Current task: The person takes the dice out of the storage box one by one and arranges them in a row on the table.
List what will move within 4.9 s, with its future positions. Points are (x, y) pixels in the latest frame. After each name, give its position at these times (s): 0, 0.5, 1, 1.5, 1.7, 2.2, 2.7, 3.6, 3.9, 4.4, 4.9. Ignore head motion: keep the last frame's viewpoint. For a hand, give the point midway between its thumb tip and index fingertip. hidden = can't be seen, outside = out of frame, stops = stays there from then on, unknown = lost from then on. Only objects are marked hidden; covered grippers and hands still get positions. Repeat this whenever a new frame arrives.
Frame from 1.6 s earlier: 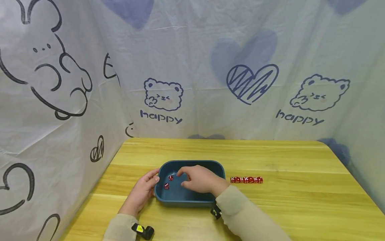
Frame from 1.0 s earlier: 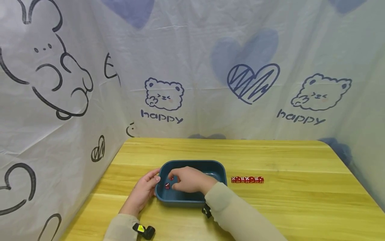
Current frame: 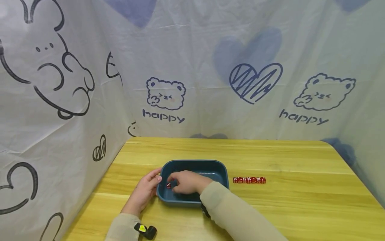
red die with white pips: (169, 186) (168, 190) (169, 197) (170, 198) (170, 198) (171, 191) (179, 185) (195, 178) (203, 177) (223, 175) (244, 173)
right hand: (170, 183) (170, 189) (170, 194) (169, 196) (169, 196) (171, 189) (177, 183) (192, 175) (200, 175) (219, 173) (239, 171)

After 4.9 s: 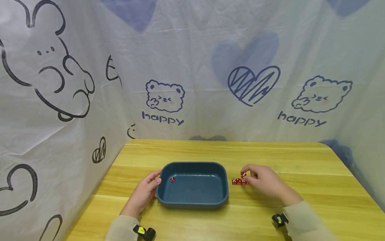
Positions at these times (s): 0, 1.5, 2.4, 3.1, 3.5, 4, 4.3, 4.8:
red die with white pips: (243, 175) (266, 179) (266, 181) stops
right hand: (238, 172) (259, 177) (258, 179) (257, 177) (252, 175) (244, 175) (239, 173) (226, 174)

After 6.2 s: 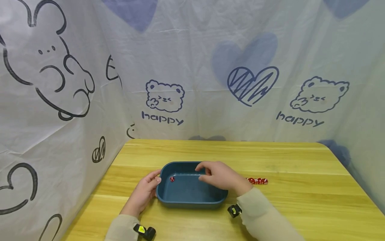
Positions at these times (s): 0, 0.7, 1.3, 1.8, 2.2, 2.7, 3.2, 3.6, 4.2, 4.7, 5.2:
red die with white pips: (172, 179) (172, 179) (172, 179) (172, 179) (172, 179) (172, 179) (174, 179) (174, 181) (174, 173) (194, 164) (230, 163)
right hand: (195, 172) (187, 170) (178, 170) (170, 166) (168, 167) (170, 172) (172, 178) (173, 180) (173, 172) (192, 163) (226, 161)

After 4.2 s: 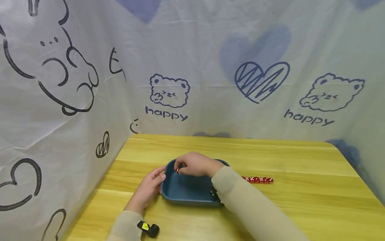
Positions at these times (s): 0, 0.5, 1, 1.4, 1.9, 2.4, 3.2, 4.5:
red die with white pips: (178, 171) (199, 162) (236, 161) (250, 166) (263, 169) (270, 174) (277, 179) (276, 181)
right hand: (177, 169) (197, 161) (231, 160) (244, 165) (256, 167) (264, 170) (270, 176) (267, 178)

